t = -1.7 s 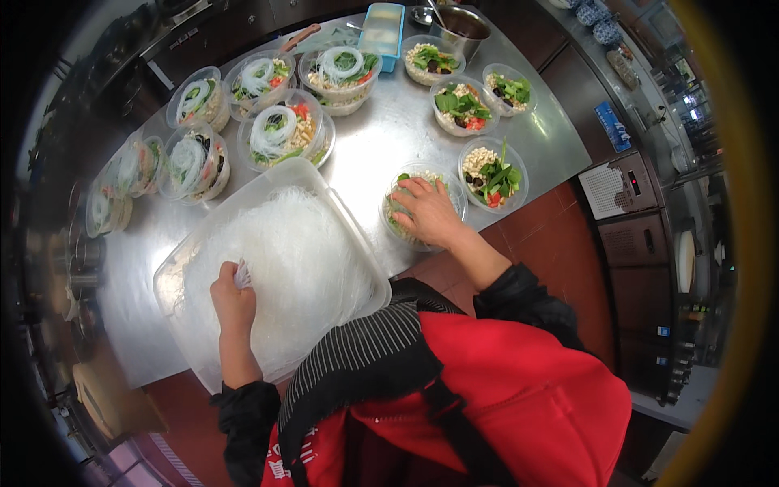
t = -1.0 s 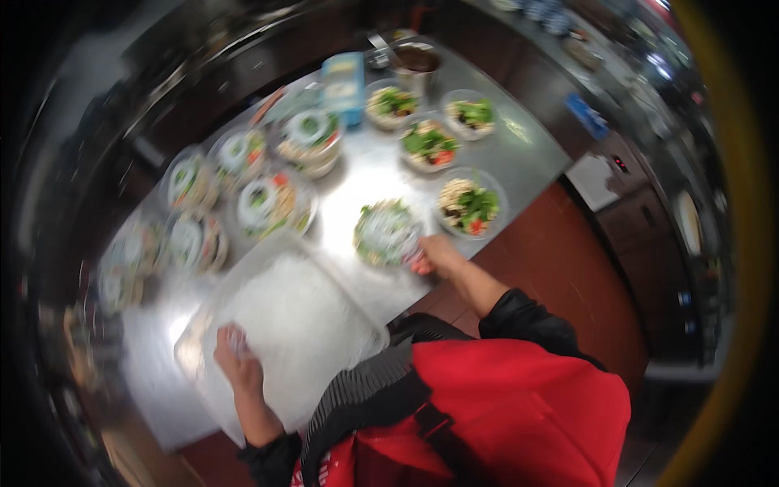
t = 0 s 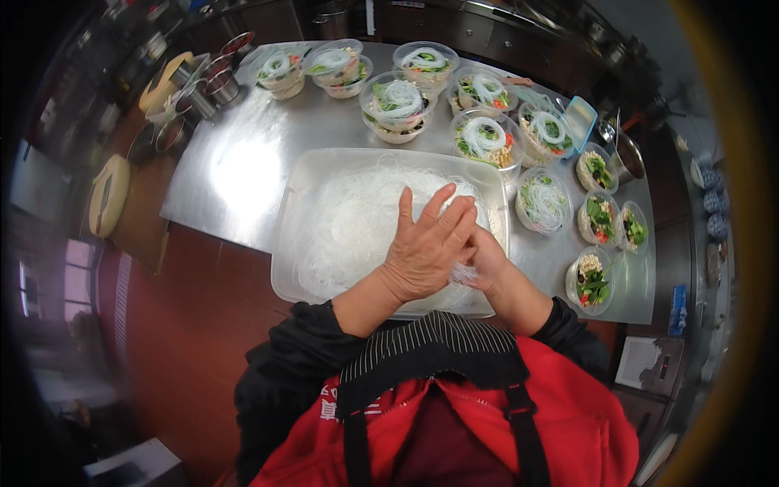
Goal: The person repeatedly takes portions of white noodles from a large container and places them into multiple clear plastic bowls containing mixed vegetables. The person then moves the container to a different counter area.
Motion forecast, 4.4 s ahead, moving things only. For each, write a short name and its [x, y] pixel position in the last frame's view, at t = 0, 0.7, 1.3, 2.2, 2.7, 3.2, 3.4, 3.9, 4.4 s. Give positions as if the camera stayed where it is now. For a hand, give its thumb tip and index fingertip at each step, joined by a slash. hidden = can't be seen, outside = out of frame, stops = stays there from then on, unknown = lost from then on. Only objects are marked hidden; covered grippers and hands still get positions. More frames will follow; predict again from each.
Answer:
bunch of white glass noodles: [463, 270] [464, 181] [507, 183] [437, 222] [440, 257] [630, 189] [630, 157] [589, 171] [590, 172]
bunch of white glass noodles: hidden hidden hidden hidden hidden [400, 214] [395, 226] [393, 236] [396, 233]
left hand: [464, 248]/[475, 213] [413, 208]/[398, 138] [406, 248]/[402, 200] [429, 218]/[416, 214] [427, 219]/[424, 219] [396, 214]/[400, 205] [394, 219]/[399, 213] [395, 223]/[393, 223] [392, 226]/[399, 219]
right hand: [456, 212]/[426, 214] [475, 182]/[478, 200] [617, 129]/[597, 175] [428, 226]/[443, 233] [440, 273]/[445, 287] [628, 181]/[622, 196] [628, 152]/[626, 164] [592, 162]/[598, 173] [599, 157]/[600, 162]

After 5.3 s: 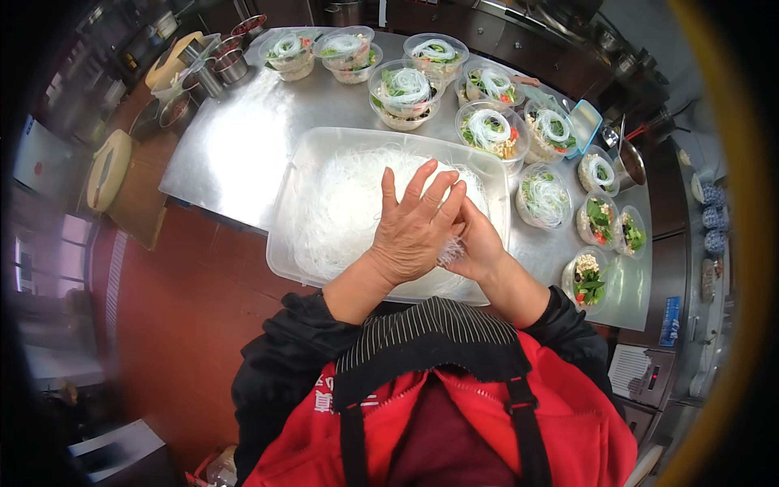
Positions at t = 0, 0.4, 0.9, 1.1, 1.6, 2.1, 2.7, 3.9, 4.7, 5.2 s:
bunch of white glass noodles: [452, 250] [450, 190] [489, 181] [474, 170] [500, 158] [424, 213] [449, 246] [594, 217] stops
bunch of white glass noodles: hidden hidden hidden hidden hidden hidden hidden [411, 211] [402, 131] [439, 236]
left hand: [452, 222]/[457, 184] [406, 217]/[392, 144] [403, 211]/[404, 200] [406, 214]/[403, 149] [463, 204]/[454, 215] [419, 208]/[405, 211] [453, 219]/[434, 226] [422, 194]/[409, 209] [424, 103]/[419, 144] [448, 237]/[443, 182]
right hand: [457, 188]/[421, 197] [470, 189]/[470, 202] [545, 166]/[537, 194] [513, 157]/[510, 183] [554, 126]/[537, 145] [420, 222]/[433, 226] [454, 253]/[459, 266] [599, 212]/[603, 222] [545, 208]/[528, 221] [445, 196]/[410, 203]

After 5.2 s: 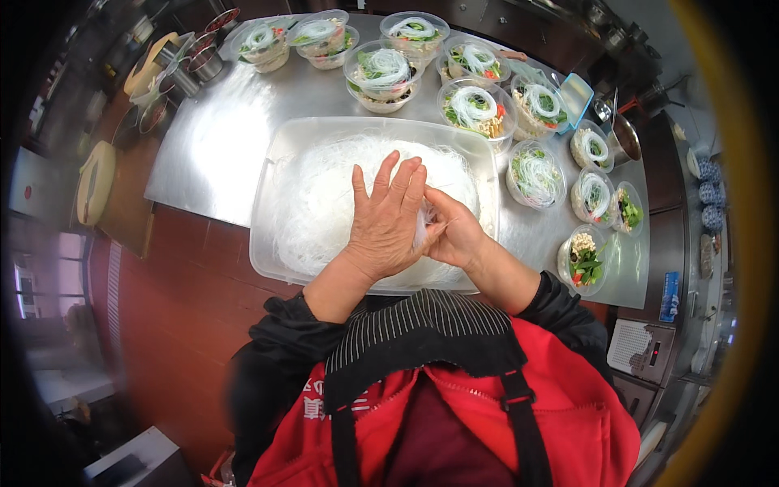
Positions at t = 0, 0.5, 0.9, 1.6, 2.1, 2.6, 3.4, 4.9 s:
bunch of white glass noodles: [424, 225] [436, 163] [452, 164] [446, 157] [412, 199] [402, 187] [436, 97] [475, 110]
left hand: [433, 226]/[423, 169] [335, 182]/[323, 151] [441, 181]/[452, 150] [359, 226]/[357, 171] [354, 222]/[348, 179] [340, 214]/[330, 176] [445, 198]/[437, 107] [328, 204]/[323, 153]
right hand: [428, 182]/[391, 192] [475, 132]/[476, 160] [467, 157]/[464, 181] [474, 140]/[474, 163] [440, 217]/[449, 181] [423, 190]/[433, 177] [449, 58]/[420, 80] [526, 81]/[514, 107]

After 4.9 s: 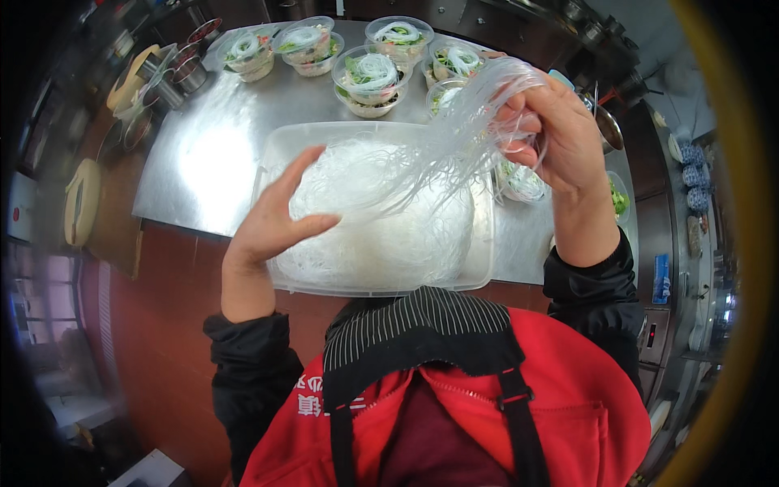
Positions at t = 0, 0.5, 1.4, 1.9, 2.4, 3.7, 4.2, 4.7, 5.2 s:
bunch of white glass noodles: [481, 110] [505, 109] [408, 201] [431, 225] [488, 255] [569, 247] [574, 250] [567, 249] [576, 255]
bunch of white glass noodles: hidden hidden hidden hidden [419, 209] [391, 189] [395, 192] stops
left hand: [331, 208]/[323, 158] [372, 208]/[372, 197] [398, 207]/[392, 198] [424, 191]/[405, 201] [430, 190]/[419, 196] [401, 170]/[385, 189] [407, 173]/[387, 192] stops
right hand: [527, 81]/[517, 106] [598, 54]/[574, 67] [412, 211]/[423, 206] [438, 240]/[449, 254] [505, 260]/[509, 272] [574, 240]/[575, 248] [593, 238]/[589, 246] [571, 234]/[575, 229] [581, 263]/[581, 265]

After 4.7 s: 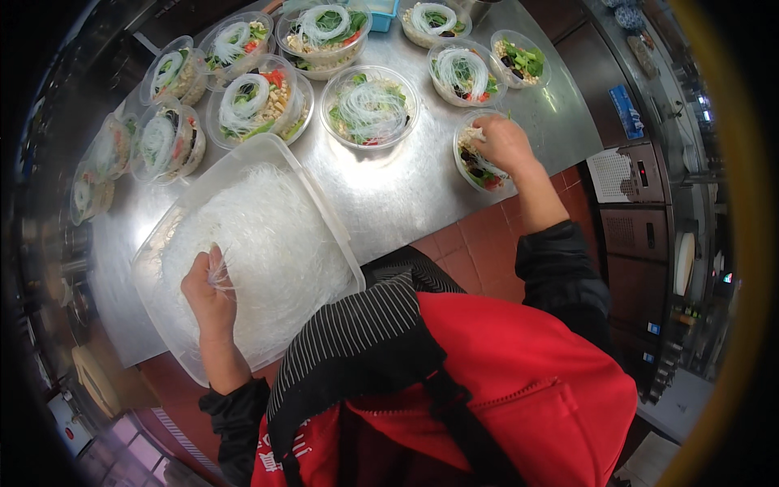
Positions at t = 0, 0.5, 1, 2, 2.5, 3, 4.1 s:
bunch of white glass noodles: [486, 152] [501, 153] hidden hidden hidden hidden [500, 155]
bunch of white glass noodles: [219, 272] [222, 273] [155, 279] [191, 301] [169, 283] [162, 290] [249, 272]
left hand: [216, 248]/[216, 277] [219, 248]/[218, 276] [149, 247]/[170, 274] [199, 308]/[165, 287] [198, 286]/[202, 277] [220, 261]/[197, 226] [234, 233]/[231, 248]
right hand: [476, 138]/[480, 128] [508, 167]/[509, 167] [451, 129]/[448, 132] [198, 270]/[225, 279] [80, 299]/[124, 322] [137, 315]/[175, 324] [255, 293]/[277, 291]

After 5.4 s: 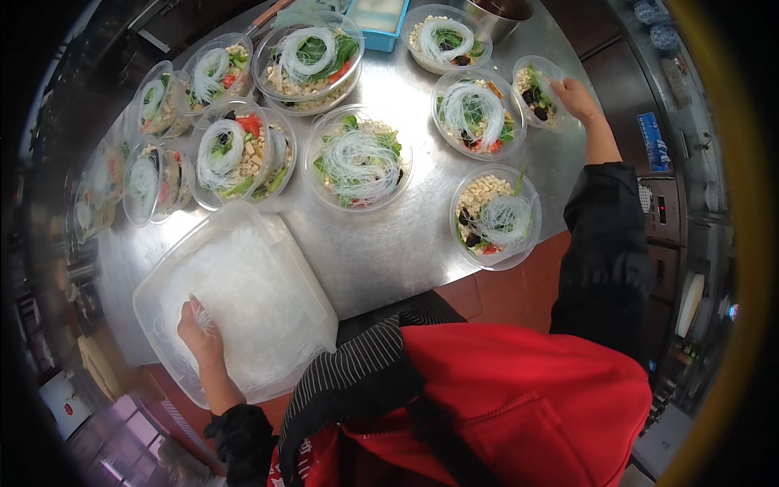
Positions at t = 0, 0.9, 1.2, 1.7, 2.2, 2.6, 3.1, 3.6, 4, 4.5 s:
clear plastic bowl of greens and noodles: [358, 159] [358, 159] [358, 159] [358, 159] [358, 159] [358, 159] [358, 159] [403, 169] outside [453, 22]
clear plastic bowl of spinach, beans and tomato: [495, 217] [495, 217] [495, 217] [489, 209] [510, 191] [494, 104] stops
bunch of white glass noodles: [505, 219] [505, 219] [505, 219] [496, 213] [521, 194] [505, 105] stops
left hand: [193, 300]/[199, 313] [199, 297]/[196, 312] [210, 304]/[189, 288] [193, 340]/[171, 321] [189, 345]/[173, 334] [190, 352]/[178, 343] unknown
right hand: [551, 78]/[557, 91] [550, 75]/[550, 73] [560, 148]/[563, 157] [525, 219]/[516, 226] [553, 201]/[544, 212] [528, 126]/[519, 132] [416, 170]/[420, 162] [461, 164]/[449, 152] [513, 21]/[506, 21] [493, 19]/[498, 22]

